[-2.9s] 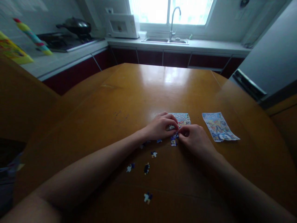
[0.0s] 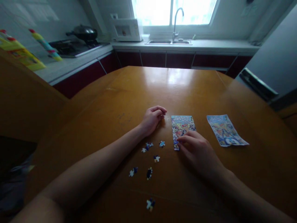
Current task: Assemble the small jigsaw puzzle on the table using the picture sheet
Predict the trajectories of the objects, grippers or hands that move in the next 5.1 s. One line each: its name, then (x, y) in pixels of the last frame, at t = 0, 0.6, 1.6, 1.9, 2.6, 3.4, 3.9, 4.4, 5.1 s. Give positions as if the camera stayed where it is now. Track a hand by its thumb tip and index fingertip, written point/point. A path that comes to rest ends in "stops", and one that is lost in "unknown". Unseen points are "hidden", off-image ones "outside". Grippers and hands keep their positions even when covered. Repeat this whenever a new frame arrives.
dark blue and white jigsaw piece: (149, 146) (148, 146) (187, 136) (185, 138) (184, 139) (187, 138) stops
left hand: (164, 114)/(165, 113) (164, 114)/(165, 113) (178, 135)/(184, 142) (178, 138)/(183, 145) (178, 137)/(183, 145) (178, 138)/(188, 141) (179, 132)/(180, 138) (181, 137)/(185, 141) (181, 138)/(183, 142)
right hand: (180, 144)/(177, 145) (153, 144)/(153, 146) (190, 136)/(187, 138) (189, 138)/(185, 140) (187, 138)/(184, 141) (188, 137)/(191, 137) (191, 132)/(193, 132) (187, 136)/(191, 136) (187, 137)/(189, 136)

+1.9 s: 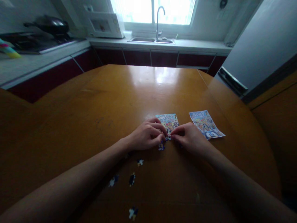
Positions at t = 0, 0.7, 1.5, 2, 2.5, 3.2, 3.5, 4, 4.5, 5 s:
left hand: (162, 138)/(167, 145) (162, 138)/(167, 144) (162, 138)/(172, 140) (162, 132)/(164, 139) (164, 137)/(169, 141) (164, 138)/(167, 142) (165, 138)/(168, 141) (164, 130)/(167, 133) (156, 116)/(161, 122) (155, 114)/(160, 121)
right hand: (173, 137)/(170, 139) (172, 137)/(169, 140) (173, 135)/(175, 136) (175, 130)/(177, 130) (172, 135)/(175, 134) (172, 136)/(173, 134) (172, 136)/(174, 135) (175, 128)/(175, 130) (172, 134)/(173, 133) (150, 151)/(149, 146)

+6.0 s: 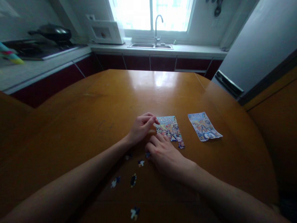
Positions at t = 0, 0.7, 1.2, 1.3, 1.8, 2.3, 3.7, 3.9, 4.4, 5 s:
light blue jigsaw piece: (148, 155) (149, 156) (150, 156) (151, 155) (152, 158) (153, 160) (166, 151) (175, 140) (171, 143) (170, 144)
left hand: (156, 117)/(159, 125) (156, 117)/(159, 125) (155, 118)/(159, 125) (156, 118)/(159, 126) (156, 118)/(159, 126) (156, 118)/(159, 126) (164, 130)/(165, 133) (164, 140)/(170, 142) (164, 142)/(169, 145) (164, 142)/(169, 145)
right hand: (151, 154)/(149, 152) (149, 159)/(152, 151) (153, 156)/(151, 153) (153, 156)/(153, 151) (159, 159)/(154, 156) (159, 159)/(154, 156) (170, 151)/(168, 156) (177, 138)/(174, 140) (173, 141)/(170, 144) (172, 140)/(172, 143)

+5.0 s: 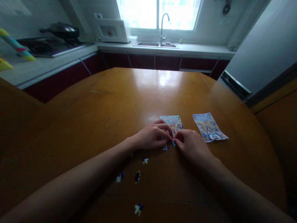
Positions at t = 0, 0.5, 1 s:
right hand: (176, 139)/(175, 142) (178, 145)/(176, 145) (179, 145)/(179, 147)

